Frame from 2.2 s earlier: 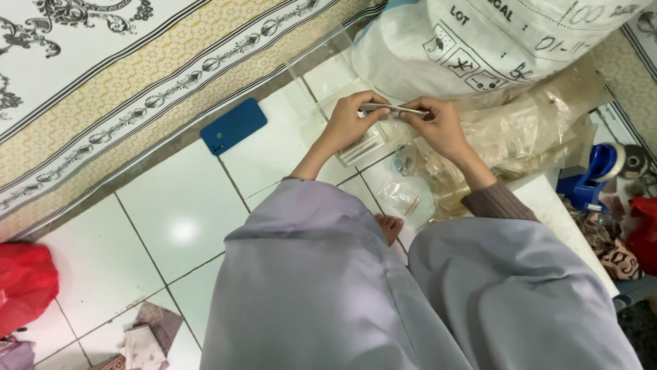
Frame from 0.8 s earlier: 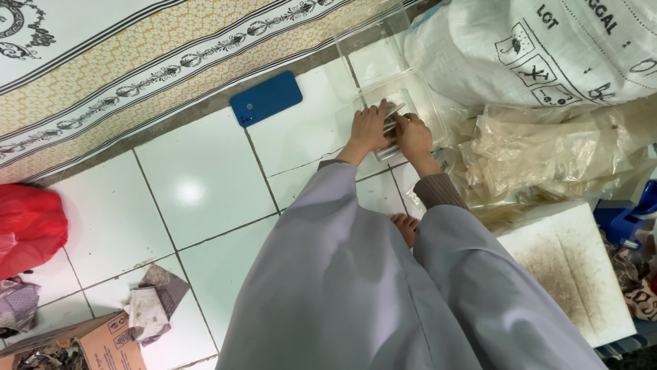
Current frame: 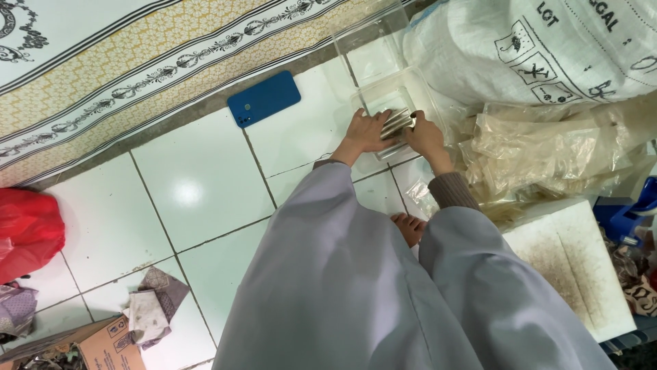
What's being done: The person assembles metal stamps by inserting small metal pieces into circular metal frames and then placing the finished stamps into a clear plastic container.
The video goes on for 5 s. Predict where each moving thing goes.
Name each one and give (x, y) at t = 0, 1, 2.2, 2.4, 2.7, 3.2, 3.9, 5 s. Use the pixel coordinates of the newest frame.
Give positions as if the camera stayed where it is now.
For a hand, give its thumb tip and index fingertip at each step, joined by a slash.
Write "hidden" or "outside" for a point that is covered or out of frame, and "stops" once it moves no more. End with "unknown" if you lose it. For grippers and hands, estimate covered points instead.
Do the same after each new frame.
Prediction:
left hand: (399, 139)/(388, 113) (388, 121)/(390, 109) (405, 119)/(404, 94) (444, 125)/(443, 94) (505, 155)/(517, 110) (640, 275)/outside outside (525, 313)/(527, 314)
right hand: (408, 130)/(414, 118) (396, 134)/(393, 128) (413, 124)/(422, 102) (443, 122)/(459, 94) (518, 148)/(554, 113) outside outside (546, 363)/(570, 360)

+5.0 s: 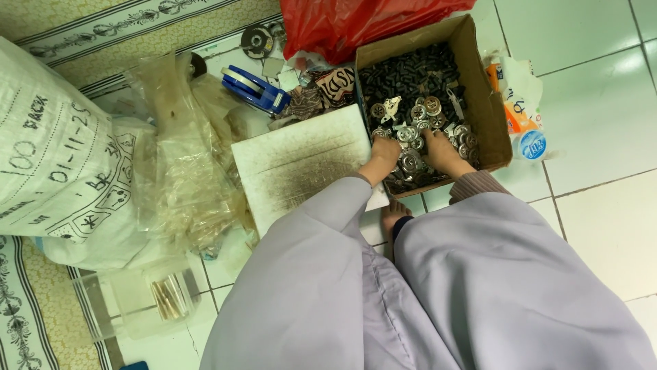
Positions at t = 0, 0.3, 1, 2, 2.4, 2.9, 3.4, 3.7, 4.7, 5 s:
round silver metal stamp: hidden hidden (407, 120) (383, 117) (318, 137) stops
left hand: (386, 155)/(389, 152) (394, 141)/(399, 130) (409, 118)/(403, 120) (382, 124)/(381, 118) (314, 146)/(316, 146) (321, 159)/(318, 140) (403, 144)/(409, 113) (391, 157)/(393, 148) (404, 114)/(397, 114) (395, 110)/(393, 105)
right hand: (424, 157)/(424, 132) (430, 137)/(433, 128) (416, 120)/(416, 118) (386, 120)/(376, 111) (327, 147)/(313, 140) (327, 161)/(319, 130) (401, 138)/(415, 99) (397, 166)/(395, 139) (408, 119)/(404, 114) (408, 112)/(406, 110)

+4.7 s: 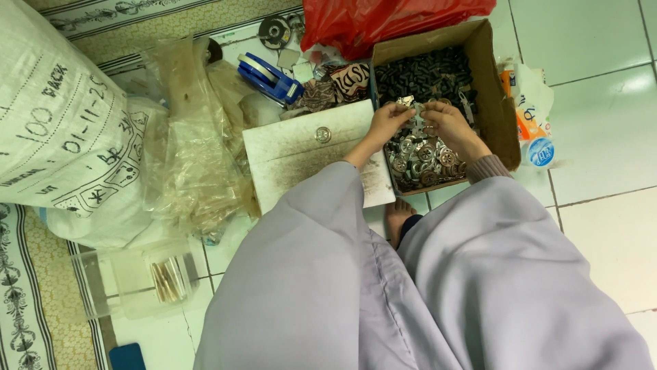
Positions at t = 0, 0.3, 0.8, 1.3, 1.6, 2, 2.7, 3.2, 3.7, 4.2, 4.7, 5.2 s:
round silver metal stamp: (418, 109) (413, 108) (376, 112) (319, 131) (344, 135) stops
round silver metal stamp: hidden hidden hidden hidden hidden hidden hidden hidden (421, 119) (411, 106) (419, 114) (368, 117)
round silver metal stamp: hidden hidden hidden hidden hidden hidden hidden hidden (435, 119) (424, 100) (428, 111) (370, 117)
left hand: (416, 110)/(409, 110) (408, 106)/(406, 101) (371, 111)/(369, 107) (316, 134)/(316, 125) (329, 149)/(319, 130) (346, 141)/(338, 118) (418, 174)/(421, 146) (405, 157)/(408, 153) (428, 127)/(423, 111) (418, 104)/(411, 106) (423, 112)/(420, 111) (366, 119)/(362, 118)
right hand: (421, 114)/(417, 109) (421, 108)/(418, 106) (379, 115)/(381, 107) (330, 150)/(322, 130) (335, 158)/(328, 135) (352, 152)/(346, 127) (417, 167)/(430, 138) (426, 158)/(429, 146) (423, 119)/(423, 126) (428, 105)/(423, 109) (427, 116)/(426, 113) (375, 116)/(374, 114)

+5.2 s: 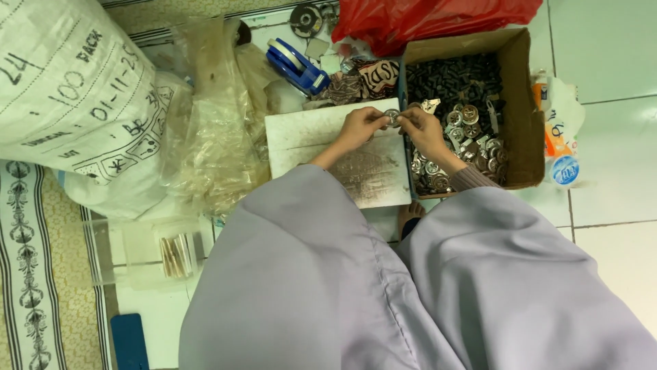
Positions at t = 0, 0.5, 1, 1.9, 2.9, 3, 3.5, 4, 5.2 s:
round silver metal stamp: (391, 117) (367, 109) (374, 115) (354, 108) (358, 116) (364, 115) (358, 127) hidden (364, 122)
round silver metal stamp: (393, 117) (369, 108) (376, 115) (383, 115) (376, 117) (370, 114) (365, 125) hidden (371, 128)
left hand: (389, 119)/(385, 117) (363, 117)/(364, 118) (370, 127)/(374, 106) (350, 113)/(353, 108) (367, 116)/(362, 110) (365, 109)/(364, 106) (354, 131)/(355, 126) (388, 120)/(391, 108) (422, 152)/(431, 146)
right hand: (399, 117)/(398, 115) (376, 107)/(375, 96) (371, 127)/(371, 101) (389, 111)/(383, 109) (380, 114)/(379, 109) (374, 114)/(376, 101) (369, 146)/(365, 133) (389, 135)/(387, 117) (443, 160)/(439, 150)

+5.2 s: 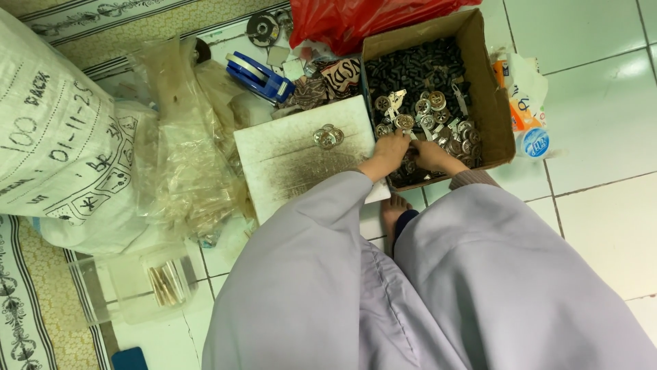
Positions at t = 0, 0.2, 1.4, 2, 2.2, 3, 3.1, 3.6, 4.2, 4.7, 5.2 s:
round silver metal stamp: hidden (410, 126) (407, 111) (397, 113) (397, 114) (373, 109) (355, 113) (324, 137) (318, 137) (324, 135) hidden
round silver metal stamp: hidden (421, 126) (424, 112) (401, 111) (401, 111) (396, 111) (387, 113) (357, 124) (364, 126) (351, 122) (347, 126)
left hand: (393, 151)/(400, 145) (412, 139)/(409, 124) (405, 110)/(402, 112) (396, 113)/(396, 113) (393, 112)/(394, 110) (369, 108)/(366, 100) (350, 112)/(347, 103) (319, 135)/(321, 128) (317, 136)/(313, 125) (325, 153)/(326, 148) (325, 153)/(325, 147)
right hand: (414, 157)/(409, 147) (414, 136)/(416, 128) (411, 122)/(416, 95) (393, 123)/(395, 103) (396, 119)/(400, 98) (390, 108)/(388, 107) (381, 113)/(378, 111) (345, 128)/(343, 127) (354, 132)/(353, 123) (345, 127)/(343, 128) (349, 150)/(336, 138)

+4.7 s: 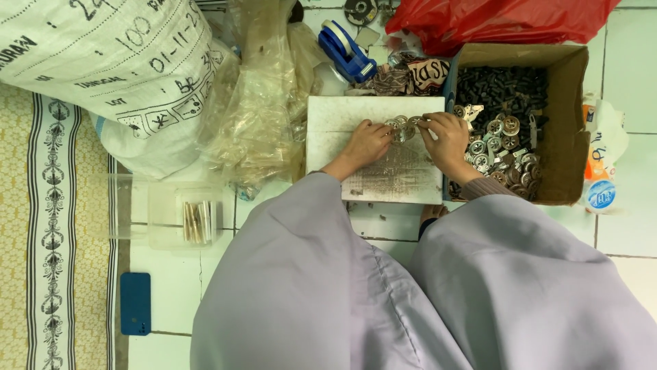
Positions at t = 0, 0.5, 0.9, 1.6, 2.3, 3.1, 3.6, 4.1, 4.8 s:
round silver metal stamp: (390, 126) hidden hidden (373, 134) stops
round silver metal stamp: (416, 122) (409, 125) (404, 128) (396, 132) hidden hidden hidden hidden hidden
round silver metal stamp: hidden hidden hidden hidden (471, 116) (395, 126) (399, 128) stops
left hand: (389, 143)/(392, 138) (390, 143)/(391, 137) (433, 118)/(433, 109) (447, 168)/(447, 165) (474, 113)/(471, 107) (385, 136)/(385, 136) (392, 131)/(398, 124) (463, 155)/(471, 141) (475, 146)/(475, 138)
right hand: (421, 122)/(420, 123) (416, 146)/(408, 131) (456, 128)/(459, 112) (462, 183)/(463, 167) (480, 117)/(480, 114) (396, 139)/(389, 136) (408, 143)/(403, 125) (470, 152)/(494, 124) (482, 138)/(482, 139)

